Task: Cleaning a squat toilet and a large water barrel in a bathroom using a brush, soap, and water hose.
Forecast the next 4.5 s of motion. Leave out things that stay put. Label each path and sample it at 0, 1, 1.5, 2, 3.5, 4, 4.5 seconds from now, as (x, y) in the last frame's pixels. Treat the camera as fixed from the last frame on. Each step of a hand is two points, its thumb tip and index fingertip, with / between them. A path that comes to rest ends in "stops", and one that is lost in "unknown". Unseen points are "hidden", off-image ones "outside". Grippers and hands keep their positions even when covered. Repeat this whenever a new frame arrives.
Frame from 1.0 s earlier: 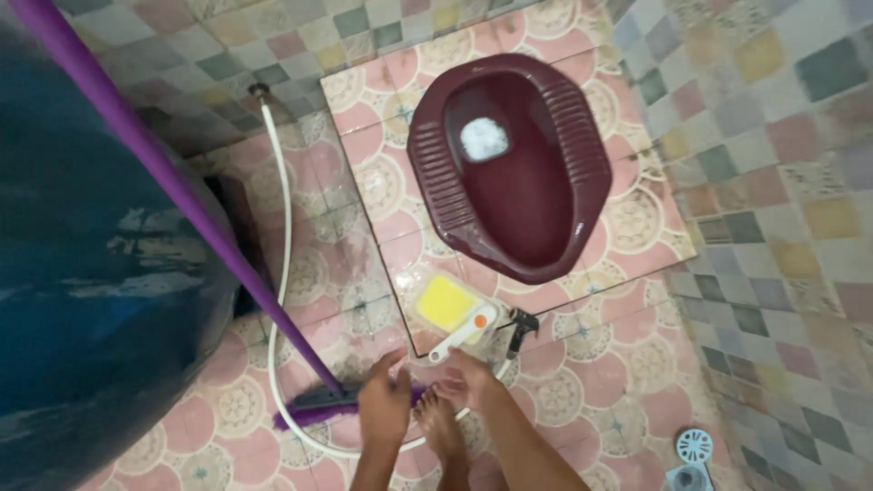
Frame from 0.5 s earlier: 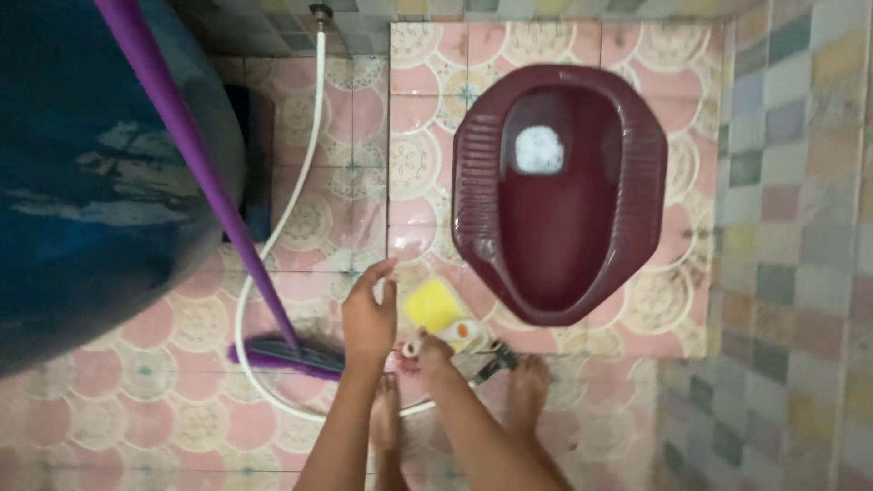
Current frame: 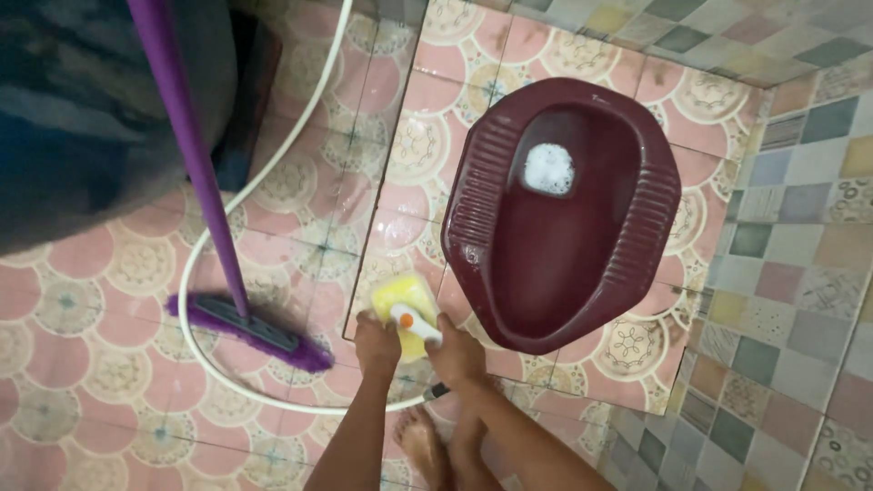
clear plastic tub of yellow soap: (405, 311) (441, 251) (472, 181) (461, 124) (479, 72) (496, 53) (495, 51)
white scrub brush with orange dot: (415, 325) (467, 261) (527, 182) (537, 85) (551, 117) (526, 173) (525, 226)
left hand: (389, 325)/(364, 314) (402, 247)/(394, 221) (444, 190)/(441, 156) (443, 89)/(439, 60) (443, 57)/(453, 35) (470, 49)/(477, 15) (486, 57)/(491, 35)
right hand: (427, 345)/(440, 327) (482, 278)/(483, 250) (538, 205)/(530, 176) (539, 102)/(535, 75) (555, 136)/(560, 117) (541, 173)/(554, 163) (536, 222)/(541, 209)

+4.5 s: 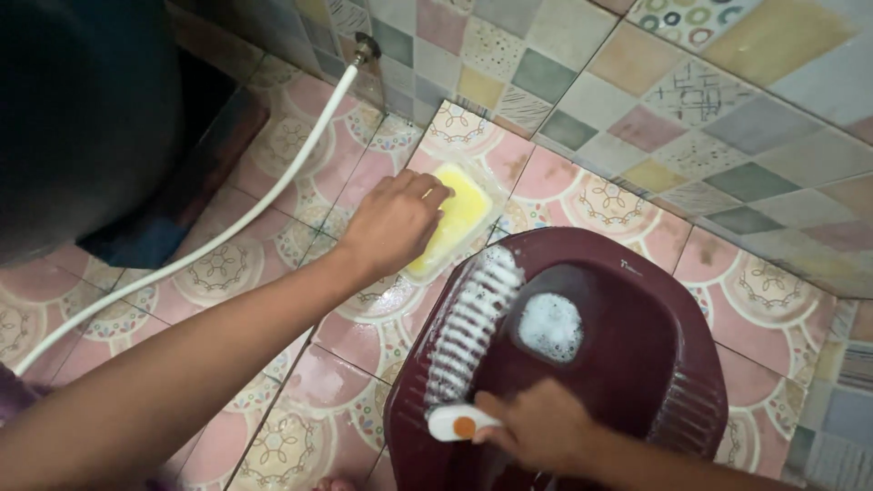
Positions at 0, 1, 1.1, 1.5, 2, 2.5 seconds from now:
white scrub brush with orange dot: (468, 426) (464, 391) (442, 383) (454, 396) (445, 356) (433, 352)
left hand: (436, 220)/(446, 196) (446, 229)/(461, 215) (447, 231)/(463, 218) (451, 232)/(468, 219) (458, 230)/(478, 217) (465, 268)/(498, 249)
right hand: (480, 427)/(496, 401) (477, 400)/(488, 379) (457, 397)/(469, 376) (463, 411)/(481, 394) (461, 378)/(469, 351) (450, 368)/(464, 346)

